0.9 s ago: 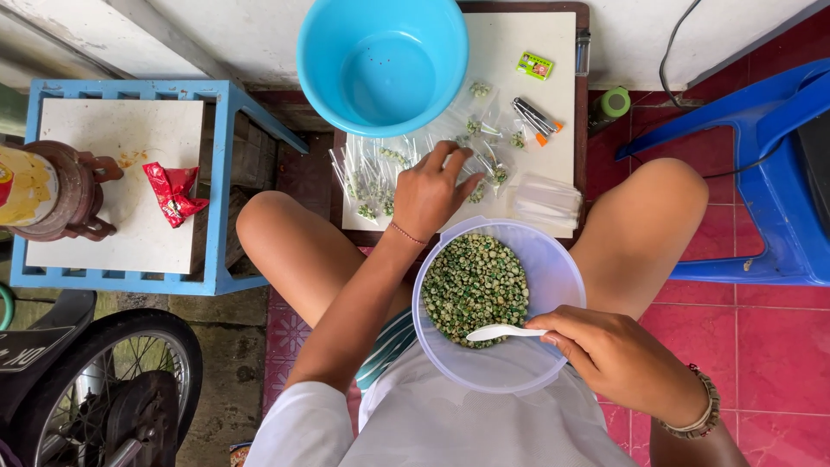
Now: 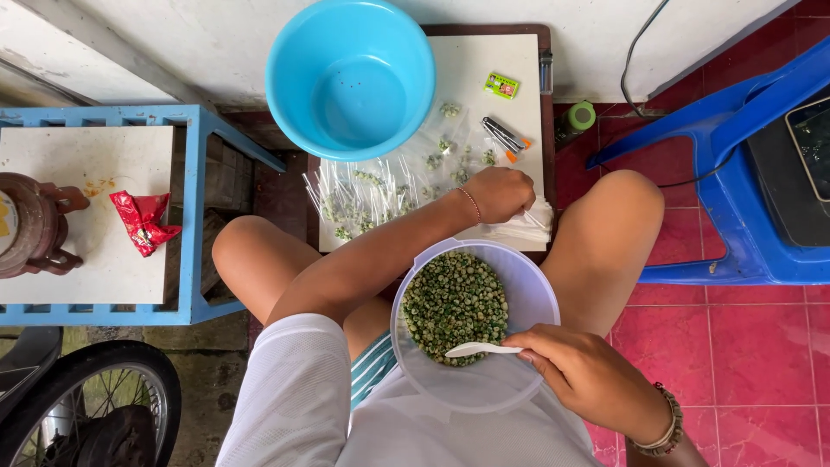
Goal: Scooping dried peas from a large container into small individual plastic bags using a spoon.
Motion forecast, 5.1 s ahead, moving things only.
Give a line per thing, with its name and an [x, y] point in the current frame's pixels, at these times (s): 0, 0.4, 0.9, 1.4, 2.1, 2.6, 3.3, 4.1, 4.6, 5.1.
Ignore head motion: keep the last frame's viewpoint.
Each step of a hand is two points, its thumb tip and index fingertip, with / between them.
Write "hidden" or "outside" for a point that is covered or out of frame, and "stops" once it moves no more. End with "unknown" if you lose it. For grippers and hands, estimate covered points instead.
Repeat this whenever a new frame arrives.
white plastic spoon: [484, 349] [497, 322] [456, 262] [454, 259] [454, 266] [450, 266] [448, 269] [491, 296] [505, 306] [491, 301]
small clear plastic bag: [534, 218] [489, 139] [337, 270] [345, 287] [360, 295] [369, 308] [343, 312] [402, 329] [433, 318] [448, 326]
left hand: [514, 205]/[518, 210] [462, 150]/[478, 134] [324, 272]/[344, 259] [348, 296]/[340, 284] [350, 310]/[350, 302] [365, 330]/[350, 313] [325, 309]/[334, 291] [383, 335]/[373, 316] [423, 332]/[404, 322] [434, 337]/[418, 324]
right hand: [527, 357]/[505, 348] [547, 346]/[523, 329] [481, 271]/[481, 276] [479, 275]/[488, 285] [481, 283]/[492, 290] [474, 270]/[481, 276] [481, 277]/[480, 279] [543, 324]/[541, 317] [585, 325]/[549, 306] [566, 310]/[536, 303]

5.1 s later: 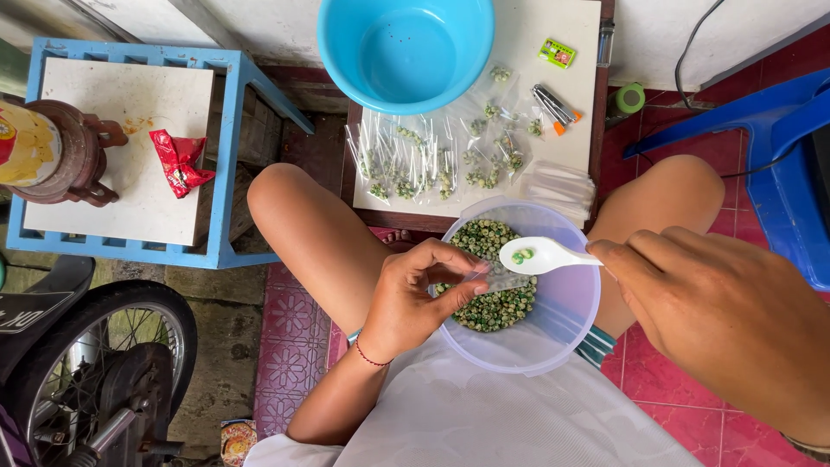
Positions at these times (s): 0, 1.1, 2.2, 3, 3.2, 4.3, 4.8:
white plastic spoon: [547, 256] [528, 250] hidden [504, 271] [498, 269] [496, 267] [530, 265]
small clear plastic bag: [499, 276] [496, 267] [462, 246] [456, 249] [449, 252] [459, 257] [449, 262]
left hand: [483, 287]/[469, 271] [505, 273]/[494, 258] [493, 247]/[480, 224] [489, 249]/[472, 225] [483, 250]/[464, 224] [491, 258]/[470, 232] [480, 265]/[459, 235]
right hand: [629, 269]/[596, 260] [629, 262]/[576, 244] [522, 246]/[531, 259] [529, 264]/[537, 279] [527, 262]/[527, 270] [523, 268]/[505, 261] [596, 277]/[552, 272]

